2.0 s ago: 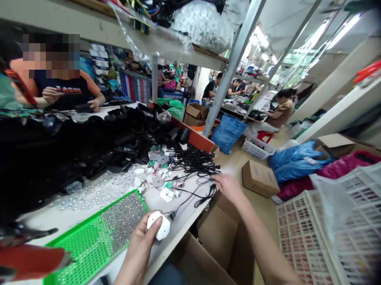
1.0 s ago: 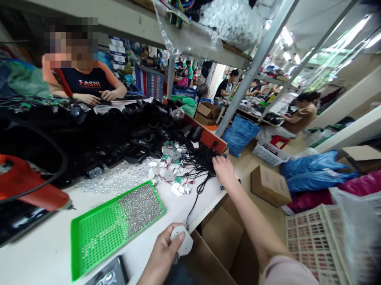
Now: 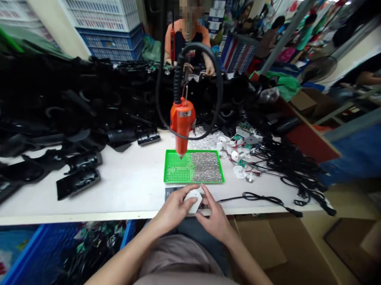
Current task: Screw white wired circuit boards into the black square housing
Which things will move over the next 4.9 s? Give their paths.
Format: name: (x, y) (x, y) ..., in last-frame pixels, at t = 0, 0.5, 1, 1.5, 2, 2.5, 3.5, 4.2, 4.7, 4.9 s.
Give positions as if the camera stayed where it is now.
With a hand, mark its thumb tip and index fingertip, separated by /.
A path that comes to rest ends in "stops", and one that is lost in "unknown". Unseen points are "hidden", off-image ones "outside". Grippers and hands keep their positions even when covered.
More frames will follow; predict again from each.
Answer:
white circuit board with black power cord: (193, 200) (179, 203) (176, 198) stops
black square housing: (171, 194) (178, 200) (181, 200) (180, 199) (180, 198) (182, 197) (181, 198) (181, 199) (182, 200) (183, 202)
orange electric screwdriver: (182, 125) (182, 125) (182, 125) (182, 125) (182, 125) (182, 125) (182, 125) (182, 125) (194, 115) (213, 135)
small round white plastic cap: hidden hidden hidden hidden (193, 216) (192, 205) (175, 196) stops
left hand: (196, 199)/(199, 187) (165, 209)/(162, 190) (171, 212)/(169, 191) (171, 202)/(169, 189) (173, 197)/(170, 188) (173, 198)/(170, 188) (171, 198)/(171, 188) (168, 200)/(171, 186) (173, 204)/(177, 185) (177, 204)/(178, 187)
right hand: (199, 210)/(202, 185) (185, 207)/(178, 204) (180, 204)/(175, 199) (178, 206)/(174, 198) (198, 220)/(202, 212) (196, 207)/(188, 197) (179, 200)/(172, 192) (182, 150)/(196, 123) (166, 140)/(172, 120) (180, 150)/(186, 135)

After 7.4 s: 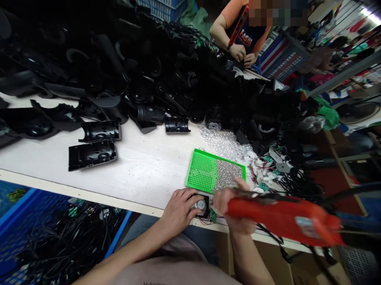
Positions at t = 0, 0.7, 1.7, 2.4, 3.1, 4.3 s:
white circuit board with black power cord: (199, 206) (196, 205) (191, 204) (196, 205) stops
black square housing: (199, 206) (196, 205) (190, 203) (197, 206) stops
orange electric screwdriver: (280, 217) (231, 161) (243, 213) (232, 161) (277, 198) (291, 223)
left hand: (200, 208)/(202, 197) (199, 209)/(191, 191) (194, 207)/(192, 194) (200, 210)/(191, 192) (199, 209)/(192, 193) (196, 214)/(193, 196)
right hand: (252, 209)/(234, 171) (214, 166)/(208, 150) (212, 224)/(200, 208) (215, 171)/(202, 155) (259, 218)/(227, 166) (278, 243)/(238, 187)

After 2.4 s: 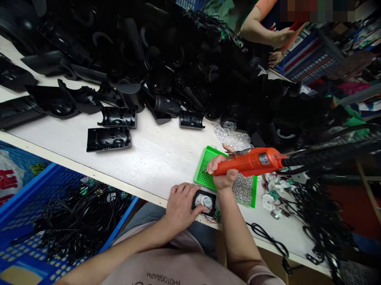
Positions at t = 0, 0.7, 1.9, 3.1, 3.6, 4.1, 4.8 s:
orange electric screwdriver: (249, 163) (301, 210) (319, 240) (311, 262) (261, 221) (289, 231) (241, 161)
left hand: (207, 208)/(200, 189) (207, 207)/(201, 189) (204, 210)/(203, 193) (200, 217)/(202, 203) (199, 209)/(203, 192) (197, 207)/(201, 191) (200, 206)/(202, 190)
right hand: (234, 170)/(219, 153) (288, 225)/(251, 166) (308, 256)/(262, 190) (304, 278)/(254, 202) (237, 232)/(221, 193) (257, 232)/(232, 182) (226, 170)/(212, 151)

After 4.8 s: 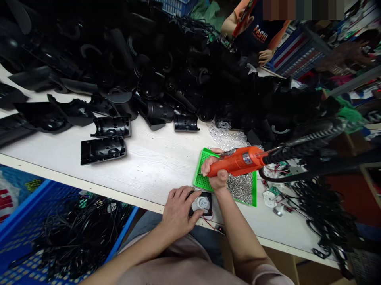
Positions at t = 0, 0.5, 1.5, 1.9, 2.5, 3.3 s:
orange electric screwdriver: (237, 162) (238, 162) (305, 215) (308, 235) (285, 215) (271, 231)
left hand: (201, 210)/(202, 193) (200, 210)/(201, 193) (204, 210)/(205, 210) (207, 219)/(204, 218) (198, 207)/(199, 191) (193, 207)/(197, 191)
right hand: (222, 173)/(208, 154) (220, 172)/(209, 153) (297, 244)/(249, 187) (295, 265)/(248, 199) (273, 232)/(247, 189) (238, 219)/(223, 212)

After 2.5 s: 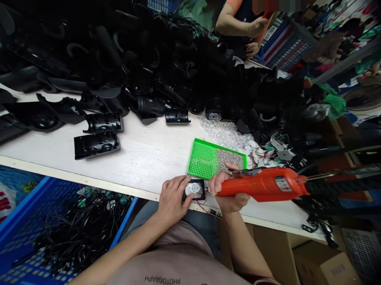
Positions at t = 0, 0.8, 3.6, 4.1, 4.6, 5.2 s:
orange electric screwdriver: (262, 185) (249, 198) (239, 95) stops
clear four-lens plastic plate: hidden hidden hidden hidden (238, 175) (197, 204)
right hand: (249, 198)/(229, 166) (222, 194)/(210, 191) (195, 201)/(191, 204) (199, 125)/(200, 122) (250, 173)/(235, 167) (207, 213)/(200, 206)

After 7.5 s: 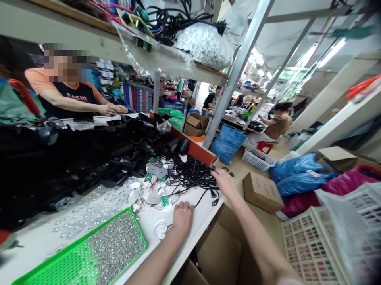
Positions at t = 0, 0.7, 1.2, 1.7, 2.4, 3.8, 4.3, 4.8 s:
white circuit board with black power cord: (162, 230) (165, 233) (167, 236) (170, 240) (154, 246) hidden outside outside
left hand: (186, 213)/(191, 210) (189, 222)/(192, 211) (190, 226)/(188, 212) (181, 239)/(178, 227) (151, 246)/(158, 229) unknown
right hand: (215, 178)/(210, 175) (225, 184)/(221, 184) (224, 165)/(224, 162) (225, 153)/(225, 150) (205, 189)/(198, 187) unknown

